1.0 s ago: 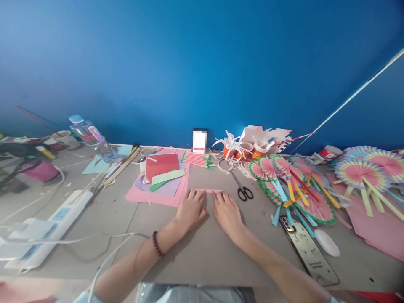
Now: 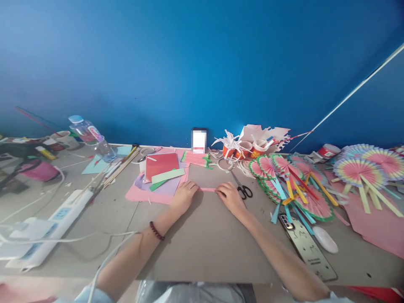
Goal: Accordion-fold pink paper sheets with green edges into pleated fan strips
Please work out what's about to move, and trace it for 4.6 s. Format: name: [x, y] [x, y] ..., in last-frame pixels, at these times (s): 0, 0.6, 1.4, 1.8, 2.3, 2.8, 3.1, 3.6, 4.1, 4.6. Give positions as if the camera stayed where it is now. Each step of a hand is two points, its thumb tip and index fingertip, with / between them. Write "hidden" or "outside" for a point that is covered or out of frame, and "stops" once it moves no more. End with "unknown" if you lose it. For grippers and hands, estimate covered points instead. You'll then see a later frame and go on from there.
left hand: [194, 191]/[199, 191] [194, 197]/[198, 194] [201, 203]/[204, 190] [204, 204]/[206, 191] [206, 206]/[209, 192] [199, 198]/[206, 192] [198, 192]/[201, 192] [200, 194]/[205, 191] stops
right hand: [217, 191]/[215, 193] [220, 196]/[216, 193] [219, 198]/[214, 193] [213, 201]/[209, 190] [212, 203]/[209, 191] [215, 200]/[210, 194] [215, 195]/[212, 193] [215, 195]/[213, 194] [214, 196]/[211, 193] [217, 194]/[214, 196]

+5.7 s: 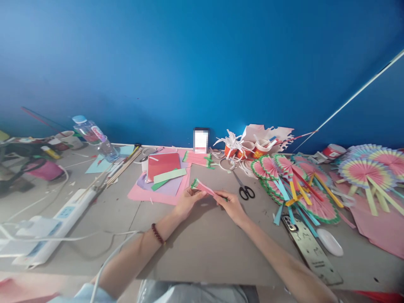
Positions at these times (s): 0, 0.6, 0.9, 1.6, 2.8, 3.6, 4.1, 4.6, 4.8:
pink paper sheet with green edges: [208, 190] [209, 194] [209, 193] [214, 197] [217, 176] [218, 173] [219, 173] [220, 176] [220, 176]
left hand: [205, 192]/[207, 190] [209, 196]/[210, 195] [208, 194]/[211, 197] [214, 206]/[222, 201] [212, 179]/[221, 166] [211, 177]/[223, 167] [212, 178]/[223, 168] stops
right hand: [215, 196]/[210, 194] [214, 199]/[211, 196] [215, 199]/[213, 201] [215, 195]/[212, 194] [222, 175]/[222, 174] [222, 177]/[224, 175] [221, 177]/[224, 177] stops

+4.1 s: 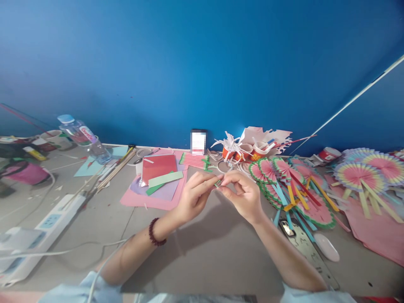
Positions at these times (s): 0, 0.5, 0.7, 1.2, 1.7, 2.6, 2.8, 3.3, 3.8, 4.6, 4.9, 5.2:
pink paper sheet with green edges: [218, 183] [219, 187] [220, 187] [219, 184] [218, 183] [218, 183] [218, 182] [218, 182] [217, 181] [216, 180] [212, 188] [212, 187]
left hand: [211, 187]/[223, 178] [211, 190]/[225, 181] [211, 190]/[224, 180] [210, 188]/[223, 178] [211, 186]/[223, 177] [211, 187]/[223, 176] [210, 186]/[223, 177] [210, 186]/[221, 176] [211, 186]/[220, 176] [214, 185]/[215, 172] [214, 186]/[216, 175] [215, 186]/[217, 176]
right hand: [221, 187]/[223, 187] [221, 188]/[225, 187] [222, 189]/[225, 189] [221, 189]/[225, 187] [221, 187]/[224, 184] [221, 187]/[224, 184] [220, 188]/[224, 183] [220, 186]/[223, 183] [221, 186]/[225, 186] [223, 186]/[225, 183] [223, 184]/[223, 177] [222, 186]/[223, 178]

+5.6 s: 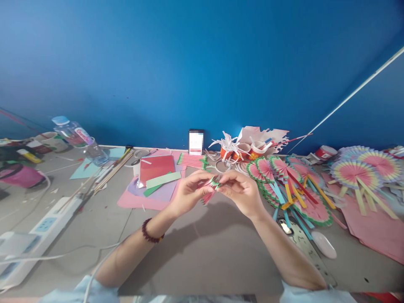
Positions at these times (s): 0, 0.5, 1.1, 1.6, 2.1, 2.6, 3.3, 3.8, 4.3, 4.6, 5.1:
pink paper sheet with green edges: [210, 190] [211, 187] [212, 185] [208, 184] [208, 194] [215, 193] [228, 180] [216, 173] [208, 184] stops
left hand: [213, 190]/[215, 178] [214, 193]/[215, 185] [213, 191]/[213, 183] [213, 189]/[212, 182] [210, 181]/[209, 168] [217, 191]/[213, 190] [204, 176]/[204, 180] [207, 186]/[211, 178] [197, 201]/[199, 201] [196, 202]/[198, 201] [192, 199]/[198, 199]
right hand: [218, 189]/[221, 185] [219, 192]/[222, 188] [220, 190]/[222, 184] [219, 189]/[223, 186] [224, 178]/[226, 176] [230, 168]/[231, 168] [245, 157]/[246, 157] [216, 182]/[213, 183] [214, 198]/[212, 200] [213, 199]/[210, 201] [217, 196]/[215, 198]

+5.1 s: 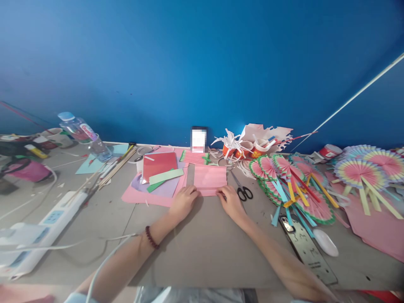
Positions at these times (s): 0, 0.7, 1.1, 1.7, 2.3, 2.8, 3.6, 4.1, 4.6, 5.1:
left hand: [195, 195]/[200, 196] [196, 197]/[200, 196] [196, 196]/[198, 197] [190, 194]/[200, 193] [210, 215]/[215, 208] [200, 199]/[202, 199] [195, 195]/[200, 196] stops
right hand: [219, 192]/[217, 195] [219, 193]/[216, 195] [216, 195]/[215, 195] [218, 194]/[216, 194] [222, 189]/[222, 187] [211, 200]/[212, 204] [222, 192]/[218, 195] [221, 192]/[217, 193] [223, 194]/[219, 196] [222, 192]/[221, 194]

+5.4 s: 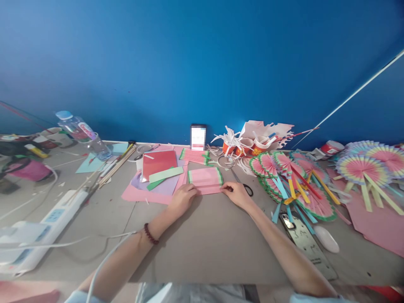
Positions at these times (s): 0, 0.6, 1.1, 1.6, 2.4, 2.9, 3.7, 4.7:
left hand: [197, 193]/[200, 195] [197, 192]/[200, 195] [196, 193]/[199, 194] [193, 195]/[199, 194] [192, 197]/[195, 197] [193, 194]/[195, 195] [191, 198]/[195, 199] [200, 212]/[199, 195]
right hand: [221, 189]/[221, 191] [223, 189]/[221, 191] [223, 190]/[222, 191] [223, 190]/[222, 192] [224, 190]/[222, 192] [224, 190]/[222, 192] [227, 194]/[219, 194] [224, 204]/[215, 195]

